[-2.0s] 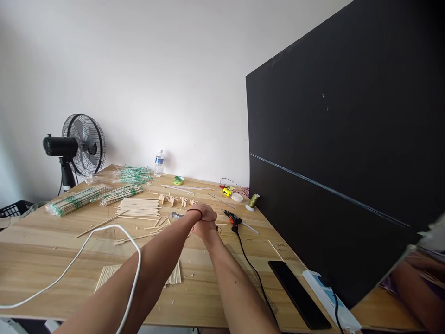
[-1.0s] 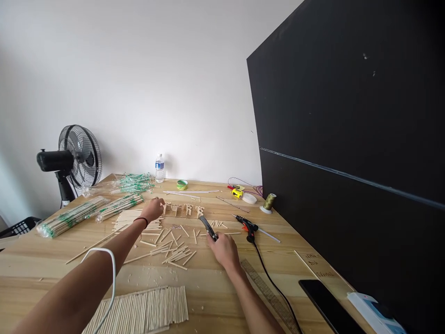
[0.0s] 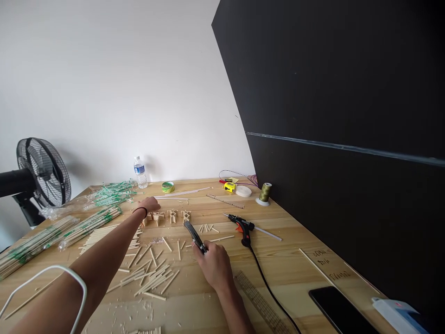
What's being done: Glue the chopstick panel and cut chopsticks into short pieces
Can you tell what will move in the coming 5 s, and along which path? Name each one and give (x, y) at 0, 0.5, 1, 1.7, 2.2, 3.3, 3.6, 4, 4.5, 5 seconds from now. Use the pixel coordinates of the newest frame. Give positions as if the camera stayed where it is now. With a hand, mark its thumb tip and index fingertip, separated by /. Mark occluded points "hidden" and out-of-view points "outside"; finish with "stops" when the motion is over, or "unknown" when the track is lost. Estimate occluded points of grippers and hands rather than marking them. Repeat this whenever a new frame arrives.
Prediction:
gray ratchet cutter: (195, 238) (194, 237) (195, 239) (165, 256) (170, 261) (172, 255) (168, 261) stops
left hand: (160, 206)/(157, 203) (166, 197)/(163, 194) (155, 237)/(151, 239) (136, 278)/(134, 277) (132, 280)/(131, 269) (134, 283)/(138, 281) (135, 281)/(137, 286) stops
right hand: (195, 242)/(198, 255) (194, 243)/(198, 254) (193, 244)/(198, 258) (156, 265)/(161, 267) (159, 265)/(160, 268) (156, 265)/(160, 272) (153, 268)/(157, 274) (153, 268)/(157, 271) stops

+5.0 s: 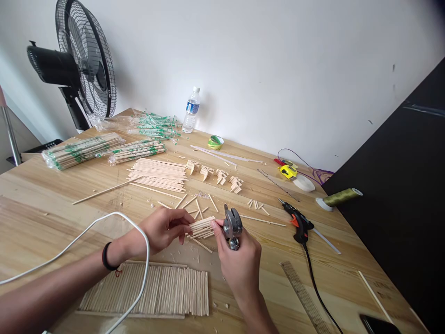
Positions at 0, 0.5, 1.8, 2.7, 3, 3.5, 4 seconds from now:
gray ratchet cutter: (232, 227) (228, 232) (238, 221) (246, 224) (247, 223) (266, 226) (256, 223)
short wooden template piece: (202, 222) (202, 222) hidden (165, 191) (170, 205) (180, 197) (185, 205)
long wooden chopstick: hidden hidden hidden hidden (204, 211) (211, 205) (209, 212)
left hand: (194, 230)/(195, 232) (189, 228)/(192, 231) (143, 178)/(143, 181) (157, 189)/(167, 188) (165, 202)/(176, 204) (175, 199)/(187, 190) (179, 207)/(184, 205)
right hand: (215, 223)/(216, 227) (215, 227)/(215, 230) (223, 220)/(219, 224) (225, 222)/(227, 215) (225, 219)/(224, 212) (245, 217)/(239, 223) (232, 217)/(233, 220)

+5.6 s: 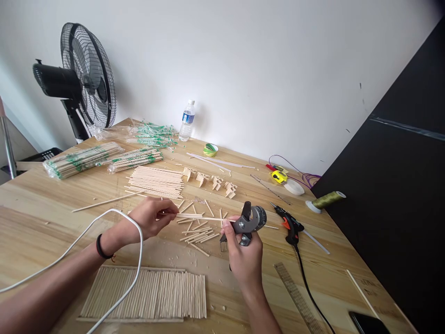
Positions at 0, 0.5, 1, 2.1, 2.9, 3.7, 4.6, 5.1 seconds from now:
gray ratchet cutter: (245, 224) (246, 224) (244, 224) (258, 222) (218, 239) (217, 229) (215, 222) (215, 222)
short wooden template piece: (189, 215) (189, 216) (188, 217) (189, 211) (196, 229) (196, 225) (196, 220) (196, 220)
long wooden chopstick: (212, 219) (213, 219) (212, 220) (219, 208) (239, 234) (233, 220) (229, 211) (229, 212)
left hand: (174, 214)/(176, 218) (174, 217)/(175, 221) (177, 217)/(174, 222) (177, 214)/(173, 219) (185, 231)/(184, 235) (187, 229)/(183, 234) (188, 225)/(184, 229) (189, 226)/(184, 229)
right hand: (225, 221)/(227, 221) (228, 221)/(228, 221) (226, 221)/(226, 221) (239, 218)/(236, 215) (213, 232)/(210, 224) (214, 226)/(214, 236) (209, 221)/(214, 234) (210, 222)/(215, 234)

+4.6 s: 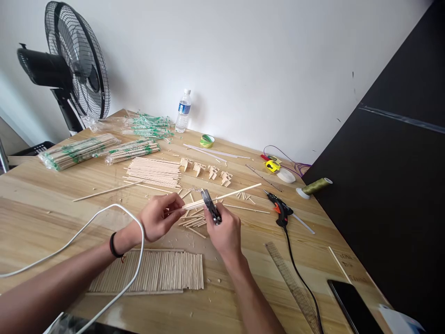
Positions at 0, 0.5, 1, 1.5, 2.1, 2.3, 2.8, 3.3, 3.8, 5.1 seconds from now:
gray ratchet cutter: (211, 207) (212, 207) (220, 206) (211, 206) (199, 203) (197, 205) (207, 209) (209, 204) (208, 207) (251, 207)
long wooden chopstick: (224, 196) (224, 196) (227, 197) (215, 193) (203, 186) (203, 186) (207, 180) (208, 181) (212, 164) (213, 205)
left hand: (186, 210)/(182, 214) (187, 210)/(182, 214) (184, 209)/(181, 212) (169, 205)/(169, 204) (183, 187)/(187, 189) (195, 187)/(198, 187) (210, 209)/(205, 210) (211, 205)/(205, 208) (210, 192)/(209, 196) (172, 206)/(168, 206)
right hand: (206, 207)/(211, 218) (207, 207)/(211, 218) (212, 205)/(217, 218) (204, 208)/(209, 218) (193, 208)/(204, 216) (192, 209)/(203, 212) (206, 205)/(205, 208) (206, 202)/(208, 207) (203, 202)/(212, 207) (229, 199)/(230, 208)

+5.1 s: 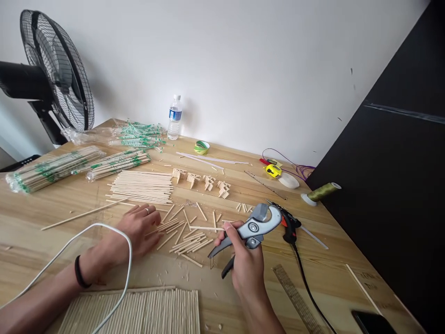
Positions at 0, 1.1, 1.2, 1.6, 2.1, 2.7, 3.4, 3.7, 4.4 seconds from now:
gray ratchet cutter: (252, 230) (248, 237) (247, 238) (244, 241) (235, 246) (235, 248) (235, 249) (240, 251) (227, 254)
long wooden chopstick: (207, 228) (198, 236) (198, 236) (200, 240) (198, 242) (199, 242) (198, 241) (200, 237) (209, 248)
left hand: (161, 228)/(156, 229) (168, 237)/(174, 241) (168, 237)/(173, 242) (169, 239)/(169, 249) (169, 242)/(168, 251) (168, 242)/(168, 251) (170, 243)/(168, 252) (169, 238)/(167, 248) (167, 246)/(170, 253)
right hand: (226, 221)/(228, 230) (221, 231)/(221, 238) (220, 232)/(219, 239) (216, 235)/(214, 245) (208, 237)/(206, 248) (208, 239)/(205, 249) (207, 239)/(205, 249) (211, 238)/(207, 243) (214, 237)/(210, 229)

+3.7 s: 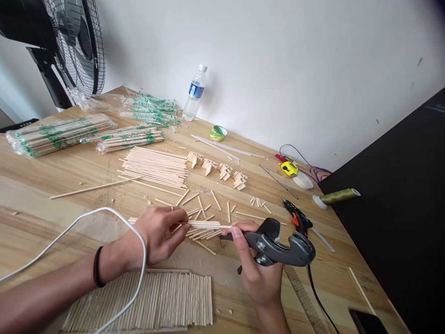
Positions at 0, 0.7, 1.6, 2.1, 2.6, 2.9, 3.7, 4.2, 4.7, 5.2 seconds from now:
gray ratchet cutter: (271, 247) (254, 248) (245, 258) (240, 242) (243, 231) (236, 228) (223, 219) (225, 212) (230, 207) (221, 211)
short wooden template piece: (204, 225) (212, 234) (217, 247) (212, 238) (182, 198) (183, 198) hidden hidden hidden hidden
long wooden chopstick: (222, 226) (240, 241) (251, 259) (239, 242) (237, 230) (230, 224) hidden hidden hidden hidden
left hand: (188, 223)/(184, 232) (191, 233)/(193, 240) (194, 245)/(199, 250) (191, 238)/(197, 241) (171, 202)/(166, 207) (174, 200)/(177, 197) (231, 233)/(228, 219) (229, 225)/(223, 220) (200, 203)/(202, 211) (188, 238)/(193, 259)
right hand: (236, 229)/(230, 233) (238, 228)/(236, 220) (231, 229)/(232, 243) (232, 229)/(235, 246) (232, 229)/(235, 243) (227, 228)/(232, 243) (214, 219)/(209, 219) (217, 216)/(213, 216) (227, 218)/(228, 221) (201, 218)/(199, 215)

